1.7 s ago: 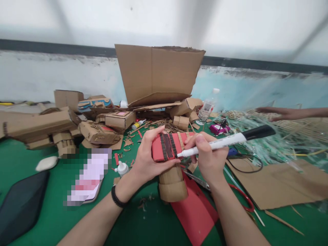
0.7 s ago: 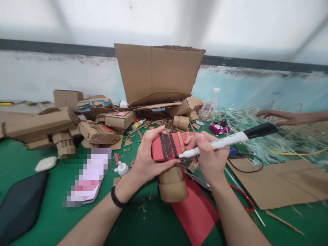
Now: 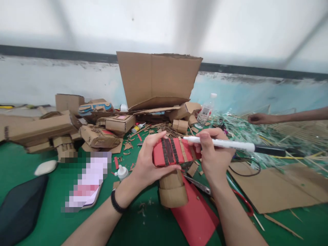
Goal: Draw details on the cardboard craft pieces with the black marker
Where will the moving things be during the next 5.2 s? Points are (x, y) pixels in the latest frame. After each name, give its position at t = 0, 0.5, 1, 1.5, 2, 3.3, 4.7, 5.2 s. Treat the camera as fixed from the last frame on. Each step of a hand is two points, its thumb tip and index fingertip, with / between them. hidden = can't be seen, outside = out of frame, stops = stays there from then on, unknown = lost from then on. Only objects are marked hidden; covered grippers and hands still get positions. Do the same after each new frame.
white marker with black cap: (233, 145) (236, 144) (233, 148) (236, 152) (236, 162) (221, 156) (219, 156) (218, 156)
left hand: (182, 170)/(166, 132) (183, 175)/(168, 133) (183, 174)/(169, 134) (182, 171)/(170, 135) (182, 170)/(168, 134) (174, 174)/(169, 141) (171, 166)/(168, 145) (168, 161)/(169, 146)
right hand: (200, 130)/(198, 137) (203, 128)/(199, 140) (200, 131)/(196, 140) (200, 133)/(197, 140) (199, 135)/(199, 131) (193, 134)/(195, 131) (190, 134)/(193, 132) (190, 135)/(191, 132)

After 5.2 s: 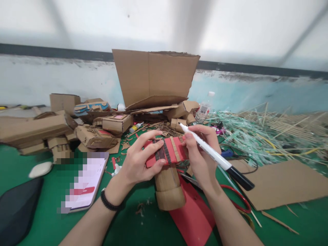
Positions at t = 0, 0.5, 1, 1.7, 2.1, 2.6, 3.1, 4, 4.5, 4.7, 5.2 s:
red and brown cardboard craft piece: (168, 160) (169, 159) (172, 158) (174, 158) (171, 159) (171, 160) (168, 158) (171, 169) stops
white marker with black cap: (215, 155) (216, 155) (215, 154) (214, 153) (214, 153) (211, 156) (221, 155) (227, 162) stops
left hand: (165, 161)/(166, 145) (165, 161)/(167, 154) (171, 167)/(170, 155) (171, 163)/(168, 165) (167, 159)/(161, 141) (168, 155)/(164, 140) (177, 161)/(161, 133) (187, 173)/(167, 137) stops
right hand: (187, 134)/(189, 131) (187, 133)/(189, 131) (187, 133)/(188, 130) (187, 133)/(187, 131) (187, 133)/(188, 131) (184, 135)/(184, 133) (189, 133)/(191, 129) (182, 141)/(189, 147) stops

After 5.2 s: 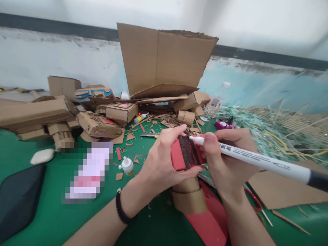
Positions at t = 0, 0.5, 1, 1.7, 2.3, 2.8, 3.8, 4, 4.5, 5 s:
red and brown cardboard craft piece: (187, 164) (186, 164) (186, 163) (186, 162) (186, 162) (183, 161) (181, 160) stops
white marker with black cap: (263, 161) (265, 162) (261, 161) (262, 161) (268, 164) (267, 167) (273, 163) (272, 158) (269, 155) (269, 155)
left hand: (202, 168)/(186, 126) (201, 167)/(186, 127) (202, 167)/(185, 127) (202, 166)/(186, 128) (202, 167)/(186, 128) (201, 169)/(187, 127) (198, 169)/(186, 126) (197, 168)/(185, 125) stops
right hand: (203, 135)/(209, 142) (204, 135)/(208, 142) (201, 135)/(207, 140) (203, 136)/(207, 142) (204, 139)/(207, 142) (205, 141)/(206, 145) (207, 143)/(201, 147) (207, 143)/(201, 149) (205, 144)/(200, 150) (204, 143)/(201, 151)

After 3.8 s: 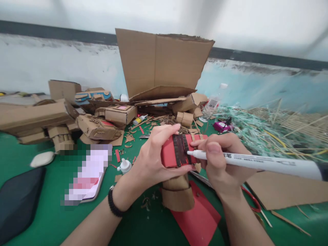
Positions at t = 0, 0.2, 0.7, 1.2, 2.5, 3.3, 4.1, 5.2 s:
red and brown cardboard craft piece: (177, 161) (177, 161) (177, 161) (177, 160) (180, 157) (186, 166) (185, 168) (188, 159)
white marker with black cap: (266, 163) (264, 158) (262, 155) (262, 156) (263, 155) (299, 162) (282, 158) (252, 146)
left hand: (195, 170)/(181, 128) (194, 169)/(180, 127) (194, 168)/(179, 127) (192, 168)/(179, 126) (190, 165)/(179, 123) (199, 172)/(193, 128) (202, 172)/(192, 130) (190, 167)/(179, 127)
right hand: (203, 144)/(198, 148) (203, 145)/(197, 150) (201, 145)/(197, 151) (200, 144)/(197, 152) (215, 126)/(209, 130) (203, 142)/(207, 146) (202, 142)/(203, 151) (208, 126)/(202, 140)

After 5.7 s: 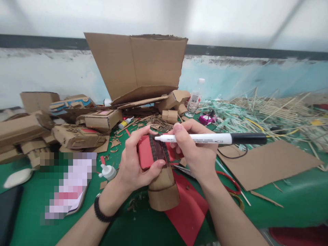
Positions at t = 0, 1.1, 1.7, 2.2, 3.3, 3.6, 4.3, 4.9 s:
red and brown cardboard craft piece: (160, 158) (161, 157) (162, 160) (162, 160) (161, 158) (160, 159) (153, 163) (149, 173)
white marker with black cap: (211, 139) (212, 136) (212, 135) (211, 135) (208, 135) (219, 133) (208, 136) (219, 145)
left hand: (166, 162)/(150, 128) (163, 161)/(149, 128) (170, 176)/(150, 128) (168, 173)/(149, 128) (170, 172)/(152, 129) (170, 172)/(151, 129) (163, 191)/(153, 128) (137, 146)/(153, 134)
right hand: (172, 124)/(172, 139) (175, 125)/(175, 144) (172, 130)/(181, 149) (172, 133)/(183, 151) (169, 137)/(182, 154) (186, 126)/(182, 144) (181, 121)/(180, 111) (181, 133)/(181, 133)

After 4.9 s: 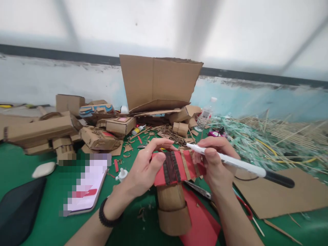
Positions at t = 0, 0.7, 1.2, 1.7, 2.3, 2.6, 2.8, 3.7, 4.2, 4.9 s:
white marker with black cap: (238, 163) (244, 154) (235, 155) (237, 157) (235, 155) (235, 154) (234, 154) (237, 151) (241, 155) (240, 155)
left hand: (165, 154)/(173, 144) (161, 147)/(174, 145) (163, 147)/(171, 144) (164, 146)/(169, 142) (164, 146)/(169, 141) stops
right hand: (202, 148)/(200, 147) (194, 139)/(201, 148) (195, 140)/(199, 149) (191, 140)/(197, 150) (191, 139)/(196, 151) (192, 141)/(196, 153) (191, 140)/(196, 150) (196, 140)/(198, 153) (195, 140)/(196, 153) (192, 142)/(195, 153)

